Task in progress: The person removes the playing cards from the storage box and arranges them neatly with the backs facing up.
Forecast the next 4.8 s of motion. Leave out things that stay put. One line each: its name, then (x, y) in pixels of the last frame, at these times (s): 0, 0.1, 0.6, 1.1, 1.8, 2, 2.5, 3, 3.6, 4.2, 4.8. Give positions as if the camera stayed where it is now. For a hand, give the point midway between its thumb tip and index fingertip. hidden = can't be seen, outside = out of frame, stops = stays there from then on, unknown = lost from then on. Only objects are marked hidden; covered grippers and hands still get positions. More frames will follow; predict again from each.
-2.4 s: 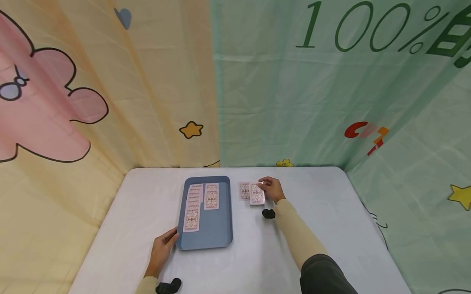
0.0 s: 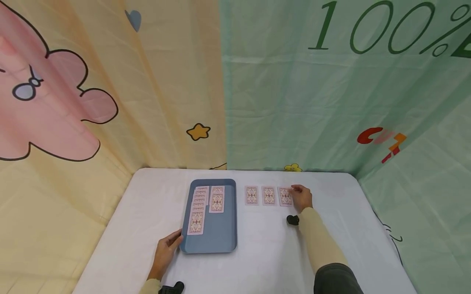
right hand: (290, 189) (290, 190) (278, 191) (259, 193) (230, 196) (223, 197) (206, 202) (198, 208) (194, 214) (193, 218) (193, 219)

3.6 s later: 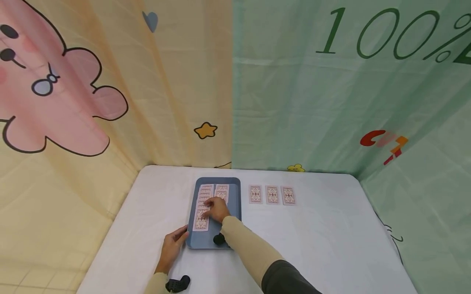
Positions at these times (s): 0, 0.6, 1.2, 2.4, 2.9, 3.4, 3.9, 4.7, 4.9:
pink-backed playing card: (201, 220) (200, 220) (201, 221) (200, 225) (200, 222) (205, 214) (216, 212) (237, 210) (243, 210)
right hand: (200, 211) (199, 214) (199, 215) (197, 219) (196, 215) (202, 206) (213, 203) (237, 201) (242, 200)

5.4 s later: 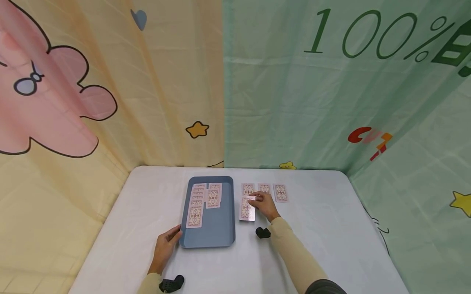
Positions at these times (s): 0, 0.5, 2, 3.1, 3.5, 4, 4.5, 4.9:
right hand: (247, 200) (250, 206) (244, 203) (205, 204) (198, 206) (194, 211) stops

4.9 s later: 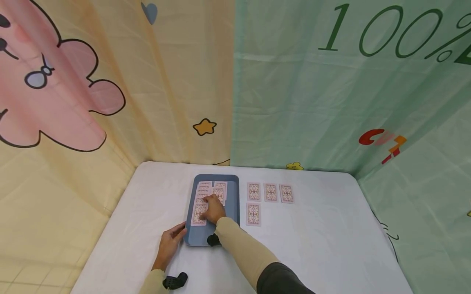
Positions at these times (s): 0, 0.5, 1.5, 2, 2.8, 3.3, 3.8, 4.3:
pink-backed playing card: (199, 215) (199, 216) (200, 220) (204, 215) (218, 215) (231, 214) (248, 213) (256, 213)
right hand: (198, 210) (198, 211) (198, 211) (203, 206) (215, 205) (229, 204) (245, 203) (254, 203)

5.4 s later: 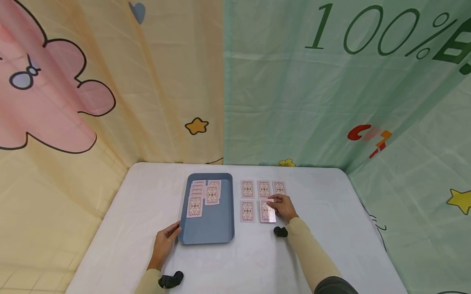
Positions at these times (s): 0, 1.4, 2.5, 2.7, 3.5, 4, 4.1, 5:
right hand: (267, 202) (265, 204) (245, 201) (237, 200) (215, 197) (206, 199) (205, 198) (197, 199)

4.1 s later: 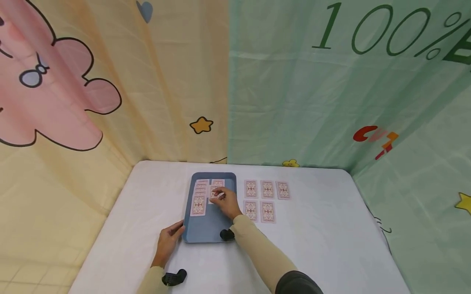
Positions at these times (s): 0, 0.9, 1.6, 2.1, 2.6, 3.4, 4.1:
right hand: (209, 197) (200, 198) (197, 200) (197, 202) (195, 204) (194, 200) (204, 199)

